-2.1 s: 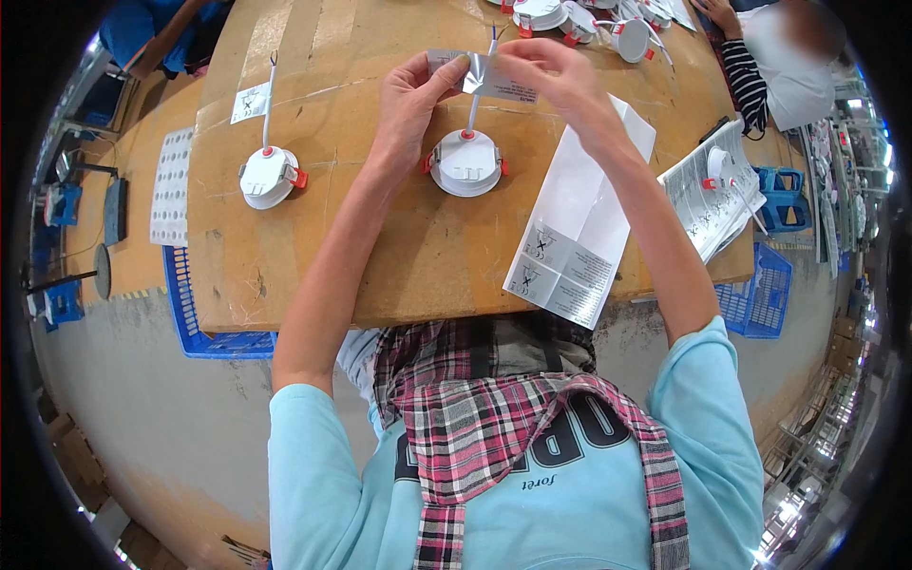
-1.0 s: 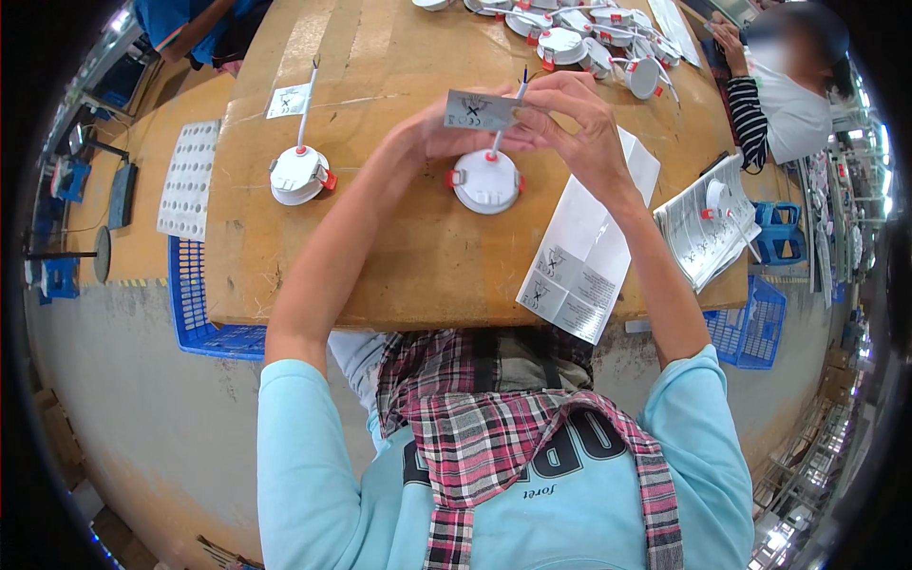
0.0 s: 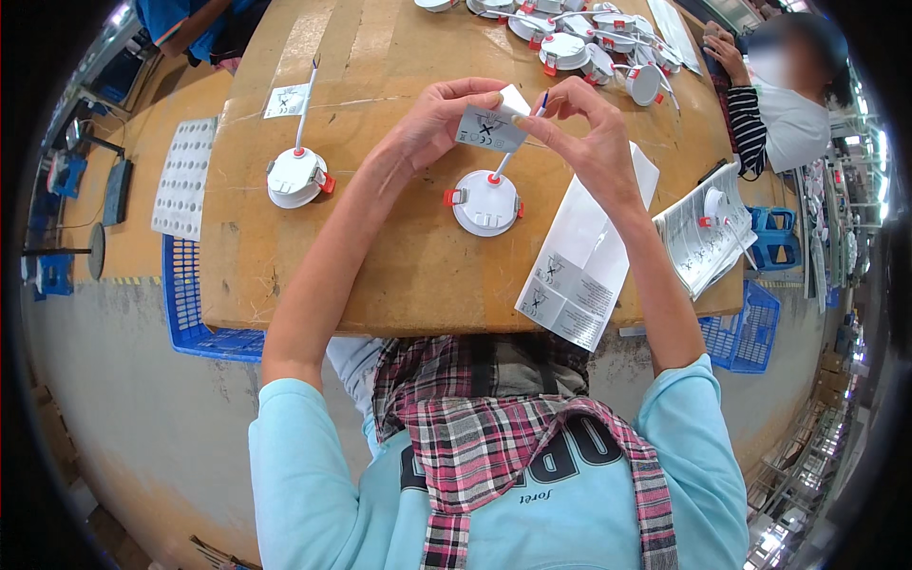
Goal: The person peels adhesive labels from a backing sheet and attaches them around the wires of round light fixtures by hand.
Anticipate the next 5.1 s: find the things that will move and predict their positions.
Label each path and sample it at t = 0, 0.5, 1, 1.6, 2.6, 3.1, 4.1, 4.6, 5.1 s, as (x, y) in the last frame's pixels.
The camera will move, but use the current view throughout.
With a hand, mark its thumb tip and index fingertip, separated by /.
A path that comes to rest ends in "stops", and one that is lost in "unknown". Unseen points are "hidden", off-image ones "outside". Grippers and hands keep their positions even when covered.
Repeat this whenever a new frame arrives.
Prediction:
round white light fixture with wire: (484, 202) (495, 197) (494, 196) (494, 192) (497, 189) (498, 191) (497, 187) (503, 200) (504, 202)
silver printed adhesive label: (492, 128) (507, 116) (509, 113) (509, 111) (510, 109) (511, 113) (511, 105) (497, 116) (484, 119)
left hand: (495, 95)/(507, 87) (484, 98)/(498, 98) (482, 99)/(494, 100) (482, 98)/(492, 98) (485, 97)/(492, 99) (492, 96)/(502, 96) (497, 101)/(497, 105) (494, 99)/(492, 104) (484, 106)/(481, 105)
right hand: (524, 127)/(541, 116) (538, 110)/(546, 103) (542, 106)/(549, 104) (542, 102)/(550, 103) (535, 103)/(541, 95) (525, 107)/(526, 109) (528, 111)/(527, 106) (507, 128)/(502, 124) (505, 135)/(502, 133)

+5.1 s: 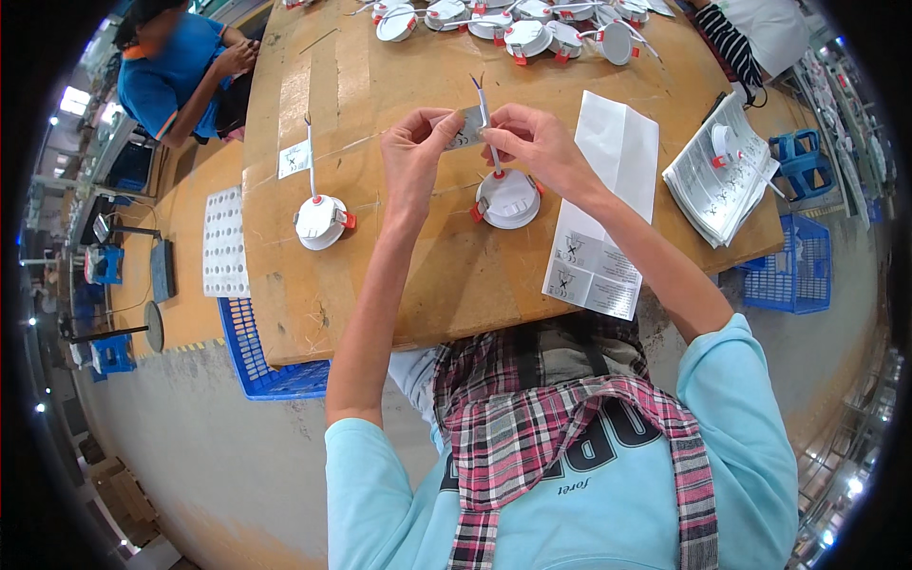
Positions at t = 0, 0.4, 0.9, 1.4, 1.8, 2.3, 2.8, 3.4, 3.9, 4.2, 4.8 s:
round white light fixture with wire: (507, 198) (503, 205) (507, 219) (514, 209) (513, 209) (513, 203) (512, 205) (460, 240) (466, 257) (435, 259) (435, 271)
silver printed adhesive label: (465, 127) (452, 140) (431, 166) (440, 161) (452, 162) (462, 139) (481, 129) (486, 136) (511, 145) (470, 139) (472, 153)
left hand: (459, 115)/(459, 114) (472, 145)/(459, 139) (449, 166)/(441, 162) (461, 162)/(455, 161) (461, 148)/(455, 149) (456, 151)/(456, 153) (447, 127)/(454, 127) (458, 170)/(472, 209) (466, 182)/(472, 218) (427, 179)/(416, 214) (432, 190)/(414, 224)
right hand: (487, 136)/(487, 134) (485, 165)/(476, 122) (474, 175)/(465, 130) (475, 168)/(472, 131) (482, 170)/(478, 133) (485, 162)/(492, 126) (500, 122)/(506, 127) (532, 77)/(498, 103) (484, 161)/(488, 162) (506, 134)/(494, 141) (493, 143)/(476, 144)

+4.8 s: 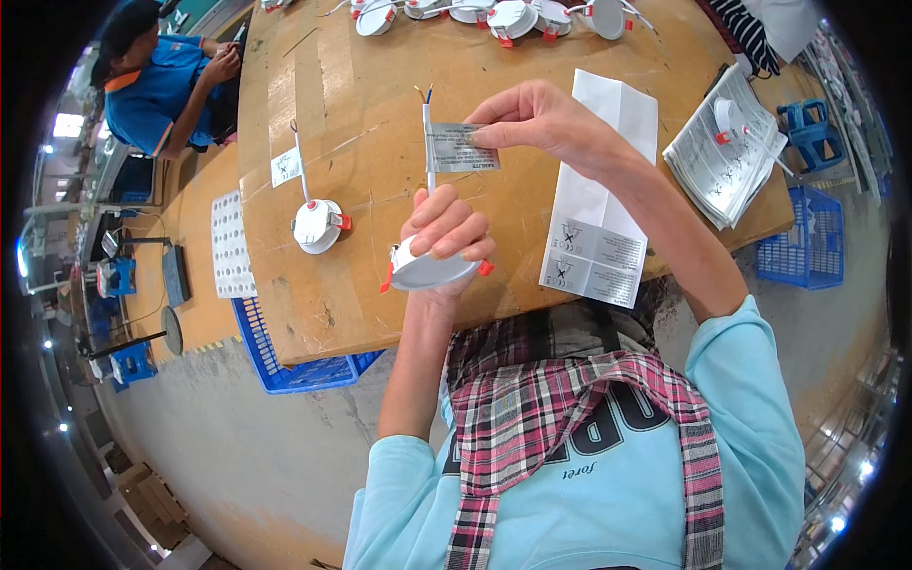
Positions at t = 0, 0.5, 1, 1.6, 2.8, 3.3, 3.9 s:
round white light fixture with wire: (435, 266) (448, 280) (408, 266) (363, 157) stops
silver printed adhesive label: (463, 147) (475, 163) (404, 155) (333, 93) (352, 76) stops
round white light fixture with wire: (512, 19) (512, 19) (512, 19) (512, 19) (477, 138) (491, 176) (495, 186)
left hand: (423, 190)/(407, 226) (434, 204)/(417, 238) (373, 200)/(370, 232) (356, 128)/(345, 128) (465, 177)/(450, 141) (507, 196)/(480, 146) (525, 196)/(490, 157)
right hand: (481, 137)/(466, 137) (493, 141)/(469, 136) (561, 101)/(539, 99) (538, 38)/(529, 38) (492, 132)/(506, 108) (470, 76)/(457, 93) (492, 53)/(464, 71)

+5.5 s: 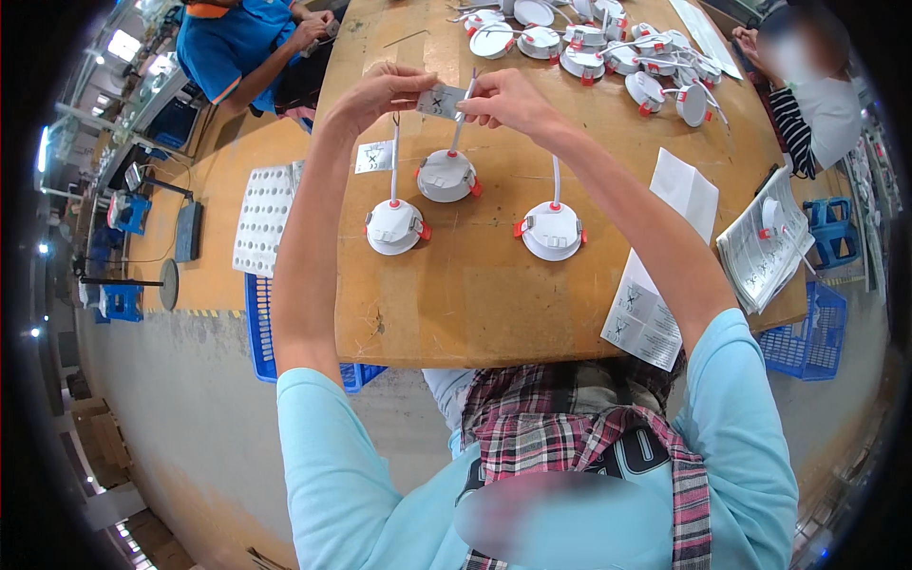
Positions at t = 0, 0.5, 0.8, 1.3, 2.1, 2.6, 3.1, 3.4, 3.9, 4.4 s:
white label backing sheet: (661, 262) (661, 262) (661, 262) (661, 262) (647, 250) (629, 242) (616, 274) (619, 270) (619, 268) (633, 251)
silver printed adhesive label: (648, 311) (648, 311) (648, 311) (648, 311) (629, 294) (617, 280) (613, 275) (612, 283) (618, 273) hidden
left hand: (431, 81)/(435, 88) (443, 88)/(446, 98) (432, 78)/(436, 82) (564, 249)/(574, 231) (601, 290)/(607, 279) (592, 274)/(606, 260) (602, 266)/(611, 250) (614, 238)/(613, 249) (605, 223)/(595, 243) (613, 230)/(590, 232)
right hand: (461, 107)/(467, 112) (463, 110)/(468, 118) (458, 108)/(460, 115) (676, 194)/(669, 184) (626, 290)/(630, 273) (618, 269)/(623, 256) stops

